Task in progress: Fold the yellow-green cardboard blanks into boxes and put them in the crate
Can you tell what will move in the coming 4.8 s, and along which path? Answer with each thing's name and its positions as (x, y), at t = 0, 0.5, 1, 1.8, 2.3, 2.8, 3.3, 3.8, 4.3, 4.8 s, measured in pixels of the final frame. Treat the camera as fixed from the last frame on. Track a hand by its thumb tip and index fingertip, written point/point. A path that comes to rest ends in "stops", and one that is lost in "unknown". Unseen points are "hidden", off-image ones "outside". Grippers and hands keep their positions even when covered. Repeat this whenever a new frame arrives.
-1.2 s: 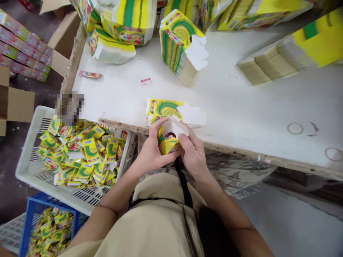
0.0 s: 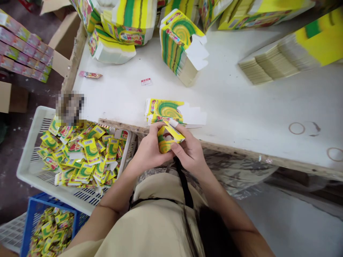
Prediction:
yellow-green cardboard box blank: (168, 138) (168, 138) (167, 139) (167, 139) (165, 139) (168, 144) (169, 140) (160, 139) (164, 139) (164, 140)
left hand: (174, 151)/(165, 126) (174, 151)/(167, 125) (172, 150)/(167, 125) (170, 146)/(167, 125) (171, 147)/(165, 128) (177, 154)/(162, 140) (176, 148)/(167, 135) (165, 142)/(159, 125) (162, 148)/(165, 125) (161, 147)/(166, 122)
right hand: (170, 145)/(170, 123) (171, 144)/(169, 121) (174, 142)/(167, 125) (173, 136)/(167, 120) (173, 137)/(163, 128) (174, 138)/(161, 141) (177, 135)/(168, 132) (167, 144)/(159, 131) (171, 146)/(161, 141) (167, 150)/(160, 143)

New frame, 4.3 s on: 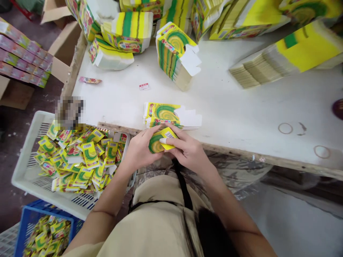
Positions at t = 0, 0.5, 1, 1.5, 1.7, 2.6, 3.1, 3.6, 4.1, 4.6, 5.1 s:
yellow-green cardboard box blank: (161, 141) (162, 142) (160, 133) (156, 136) (156, 137) (155, 138) (156, 138) hidden hidden hidden hidden
left hand: (160, 149)/(162, 127) (159, 149)/(163, 124) (158, 142)/(142, 120) (149, 135)/(140, 126) (148, 134)/(140, 126) (148, 134)/(140, 127) (150, 136)/(142, 127) (87, 143)/(76, 136) (105, 144)/(91, 137) (97, 145)/(83, 139) (107, 173)/(99, 161)
right hand: (168, 147)/(159, 142) (165, 152)/(158, 145) (168, 143)/(168, 132) (166, 147)/(163, 141) (165, 148)/(164, 137) (166, 149)/(163, 141) (162, 150)/(172, 128) (176, 133)/(174, 128) (180, 131)/(177, 128) (172, 129)/(171, 120) (172, 128)/(172, 118)

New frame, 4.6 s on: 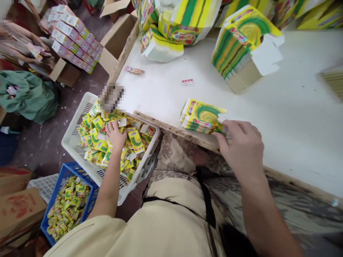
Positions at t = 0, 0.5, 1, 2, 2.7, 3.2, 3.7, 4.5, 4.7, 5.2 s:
yellow-green cardboard box blank: (206, 114) (208, 116) (209, 121) (203, 133) (209, 148) (217, 145) (211, 151) (201, 146) stops
left hand: (127, 130)/(117, 122) (130, 157)/(125, 145) (177, 152)/(169, 121) (211, 133)/(204, 131) (221, 174)/(216, 132) (220, 168)/(222, 136) (215, 169)/(217, 140) (210, 159)/(204, 133) (207, 160)/(206, 134) (205, 157)/(207, 132)
right hand: (215, 132)/(216, 122) (216, 131)/(218, 120) (219, 132)/(225, 128) (221, 148)/(217, 146) (226, 152)/(223, 129) unknown

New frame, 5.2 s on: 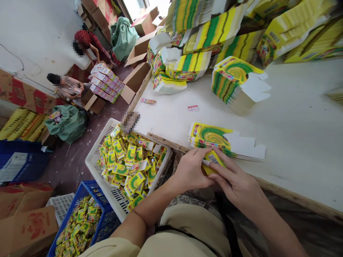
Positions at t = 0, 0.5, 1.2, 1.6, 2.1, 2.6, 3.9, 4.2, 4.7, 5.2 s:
left hand: (217, 177)/(215, 152) (219, 178)/(216, 152) (217, 179)/(217, 151) (218, 178)/(217, 152) (219, 179)/(220, 150) (217, 174)/(218, 149) (214, 171)/(221, 154) (212, 171)/(218, 151) (217, 175)/(221, 156) (216, 167)/(199, 139)
right hand: (213, 171)/(205, 163) (214, 171)/(205, 163) (212, 171)/(205, 159) (213, 171)/(205, 164) (214, 171)/(207, 163) (212, 173)/(209, 159) (223, 170)/(225, 147) (220, 170)/(211, 154) (224, 174)/(214, 170) (231, 168)/(226, 160)

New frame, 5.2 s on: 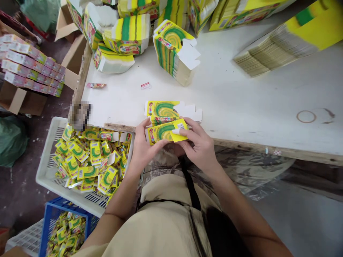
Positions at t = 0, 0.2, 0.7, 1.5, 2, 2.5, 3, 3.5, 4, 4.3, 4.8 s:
left hand: (168, 141)/(151, 119) (160, 136)/(149, 122) (158, 135)/(150, 123) (154, 134)/(149, 124) (154, 134)/(149, 124) (158, 135)/(150, 123) (158, 135)/(150, 123) (158, 134)/(149, 122) (167, 143)/(151, 120) (172, 149)/(165, 127) (170, 146)/(161, 129)
right hand: (178, 138)/(174, 133) (177, 140)/(172, 133) (174, 141)/(167, 135) (173, 141)/(164, 136) (173, 141)/(164, 138) (173, 141)/(165, 138) (173, 140)/(166, 139) (171, 143)/(163, 136) (171, 145)/(179, 125) (174, 142)/(177, 126) (174, 139)/(174, 121)

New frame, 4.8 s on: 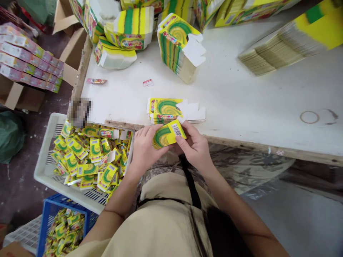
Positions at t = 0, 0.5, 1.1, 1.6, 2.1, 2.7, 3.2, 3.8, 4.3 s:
yellow-green cardboard box blank: (168, 134) (168, 134) (170, 135) (168, 136) (126, 132) hidden hidden hidden hidden
yellow-green cardboard box blank: (170, 108) (170, 108) (170, 108) (170, 108) (170, 107) (154, 131) (134, 136) (156, 143) (155, 144)
left hand: (172, 144)/(164, 127) (168, 144)/(164, 127) (169, 144)/(168, 127) (168, 143)/(167, 127) (134, 136)/(118, 124) (153, 131)/(158, 118) (114, 135)/(142, 128) (145, 140)/(156, 132) (146, 147)/(151, 137)
right hand: (177, 137)/(177, 119) (172, 140)/(175, 120) (171, 141)/(173, 123) (169, 142)/(171, 123) (176, 125)/(177, 112) (166, 134)/(171, 133) (147, 152)/(148, 139) (171, 159)/(162, 140) (166, 162)/(162, 155)

